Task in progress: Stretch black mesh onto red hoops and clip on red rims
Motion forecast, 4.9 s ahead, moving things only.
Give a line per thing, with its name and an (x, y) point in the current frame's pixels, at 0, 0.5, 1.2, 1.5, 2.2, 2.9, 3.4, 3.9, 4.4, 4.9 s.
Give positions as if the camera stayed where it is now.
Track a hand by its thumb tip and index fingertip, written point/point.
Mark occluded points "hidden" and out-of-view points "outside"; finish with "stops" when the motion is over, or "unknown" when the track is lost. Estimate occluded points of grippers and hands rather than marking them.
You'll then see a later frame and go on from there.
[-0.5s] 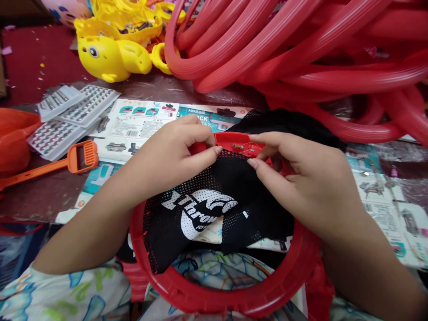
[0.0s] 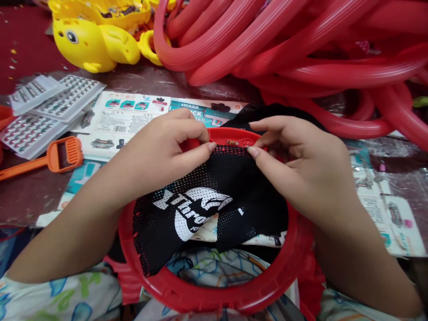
red plastic hoop: (215, 220) (214, 220) (224, 190) (223, 214) (220, 219) (210, 214) (211, 214) (217, 211) stops
black mesh with white Throw Ball logo: (205, 207) (206, 207) (203, 189) (204, 216) (206, 218) (200, 219) (201, 217) (204, 218) stops
left hand: (210, 142)/(200, 154) (210, 143)/(202, 156) (187, 118)/(178, 127) (187, 148)/(205, 123) (236, 139)/(242, 126) (213, 142)/(213, 150) (218, 136)/(213, 147) (217, 139)/(211, 149) (216, 138)/(209, 149) (213, 135)/(208, 144)
right hand: (259, 144)/(245, 126) (256, 141)/(244, 126) (222, 193)/(211, 167) (234, 174)/(227, 177) (243, 161)/(233, 146) (247, 161)/(236, 150) (246, 155)/(234, 144) (258, 152)/(239, 128) (262, 147)/(246, 126) (268, 140)/(258, 125)

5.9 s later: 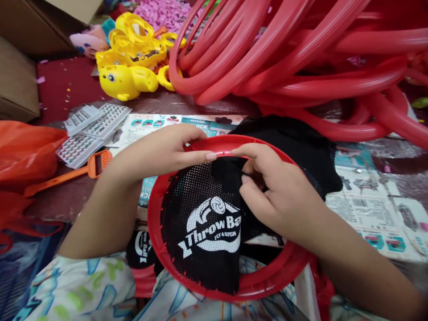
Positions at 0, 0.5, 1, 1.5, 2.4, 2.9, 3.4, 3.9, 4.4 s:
red plastic hoop: (233, 217) (224, 205) (218, 201) (221, 203) (225, 209) stops
black mesh with white Throw Ball logo: (217, 223) (214, 218) (212, 215) (214, 214) (218, 218) (218, 217) (218, 215) (221, 215) (222, 214)
left hand: (216, 154)/(206, 151) (221, 159)/(217, 158) (216, 144)/(210, 149) (215, 141)/(209, 147) (216, 144)/(211, 151) (214, 144)/(207, 152) (210, 148)/(209, 154) (223, 158)/(241, 144) (222, 160)/(245, 148)
right hand: (249, 175)/(227, 154) (245, 171)/(232, 169) (243, 163)/(234, 157) (240, 160)/(235, 150) (246, 160)/(239, 154) (259, 150)/(244, 129) (258, 144)/(244, 126) (259, 144)/(246, 128) (257, 144)/(248, 127)

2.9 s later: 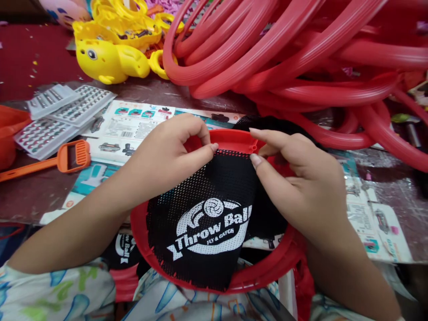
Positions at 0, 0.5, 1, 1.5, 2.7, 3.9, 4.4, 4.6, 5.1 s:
red plastic hoop: (219, 210) (217, 208) (219, 208) (219, 209) (212, 200) (204, 208) (202, 208) (202, 209) (205, 212)
black mesh with white Throw Ball logo: (213, 222) (213, 221) (216, 220) (217, 219) (198, 217) (194, 222) (196, 218) stops
left hand: (211, 142)/(204, 150) (208, 146)/(206, 152) (221, 158)/(240, 144) (219, 160)/(244, 148) (188, 149)/(188, 125) (216, 148)/(212, 153) (217, 138)/(208, 147) (217, 136)/(208, 145) (213, 138)/(210, 146)
right hand: (260, 152)/(247, 128) (260, 146)/(247, 125) (261, 145)/(249, 127) (258, 145)/(251, 126) (214, 205)/(218, 201) (240, 183)/(211, 180) (237, 178)/(216, 164) (238, 176)/(212, 160) (244, 167)/(225, 150)

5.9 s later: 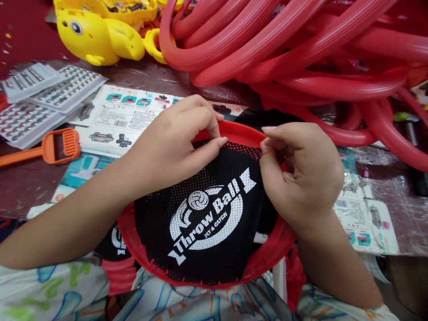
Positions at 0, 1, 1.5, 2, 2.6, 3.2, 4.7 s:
red plastic hoop: (209, 204) (213, 205) (213, 189) (210, 219) (217, 216) (221, 202) (216, 209)
black mesh with white Throw Ball logo: (206, 216) (211, 213) (202, 199) (205, 222) (210, 221) (215, 215) (214, 219)
left hand: (220, 135)/(213, 142) (230, 153)/(246, 144) (209, 126)/(214, 80) (188, 140)/(196, 109) (220, 149)/(213, 145) (218, 131)/(211, 139) (217, 134)/(215, 138)
right hand: (270, 142)/(255, 129) (268, 144)/(251, 128) (241, 189)/(254, 196) (245, 176)/(231, 152) (248, 173)/(227, 176) (250, 166)/(239, 163) (254, 158)/(246, 153)

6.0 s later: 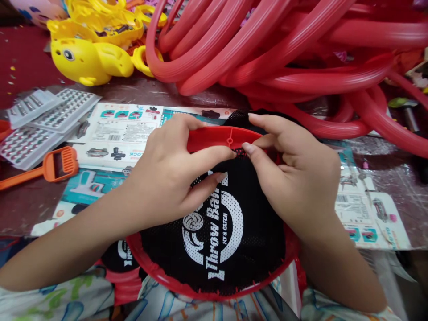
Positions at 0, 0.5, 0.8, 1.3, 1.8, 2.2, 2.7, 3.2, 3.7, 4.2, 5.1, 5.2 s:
red plastic hoop: (214, 212) (215, 215) (216, 218) (198, 214) (198, 218) (195, 217) (197, 215) (200, 218) (205, 218) (202, 211) (202, 205) (202, 205)
black mesh with white Throw Ball logo: (213, 226) (214, 229) (213, 229) (192, 221) (192, 230) (188, 231) (191, 228) (192, 227) (196, 231) (194, 221) (197, 208) (197, 208)
left hand: (217, 170)/(232, 152) (221, 175)/(235, 153) (214, 164)/(227, 143) (192, 144)/(186, 137) (211, 156)/(223, 138) (210, 152)/(202, 154) (205, 141)/(197, 148) (207, 143)/(204, 139) (203, 143)/(206, 137) (200, 143)/(200, 125) (193, 130)/(191, 121) (193, 130)/(192, 119)
right hand: (252, 143)/(247, 115) (255, 141)/(243, 115) (252, 149)/(241, 137) (238, 189)/(230, 185) (233, 173)/(221, 169) (238, 164)/(220, 164) (232, 158)/(221, 155) (240, 155)/(225, 144) (244, 152)/(227, 136) (256, 149)/(249, 154) (250, 162)/(250, 171) (252, 158)/(250, 166)

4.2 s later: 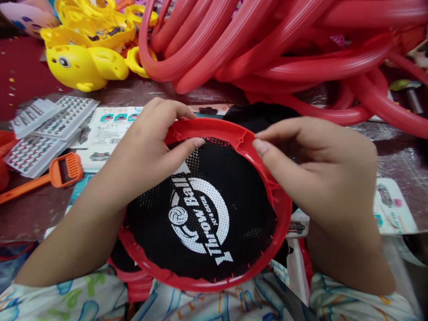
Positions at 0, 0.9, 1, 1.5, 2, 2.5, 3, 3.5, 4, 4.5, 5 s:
red plastic hoop: (206, 204) (206, 199) (206, 199) (221, 207) (218, 212) (218, 213) (216, 212) (215, 213) (215, 213) (216, 215) (213, 212)
black mesh with white Throw Ball logo: (199, 214) (201, 202) (202, 202) (220, 218) (216, 224) (217, 224) (215, 224) (214, 224) (215, 225) (216, 225) (213, 222)
left hand: (201, 137)/(199, 119) (192, 125)/(190, 116) (193, 126)/(191, 114) (201, 150)/(198, 125) (211, 143)/(209, 154) (210, 140)/(205, 153) (205, 144)/(202, 154) (204, 144)/(201, 154) (204, 144)/(201, 154) (204, 143)/(199, 155) (198, 141)/(190, 149)
right hand: (256, 138)/(250, 144) (251, 154)/(252, 162) (253, 149)/(252, 158) (248, 142)/(244, 149) (245, 144)/(242, 151) (245, 143)/(245, 149) (244, 146)/(241, 158) (247, 142)/(245, 155) (244, 141)/(243, 152) (238, 139)/(240, 151) (247, 156)/(247, 161)

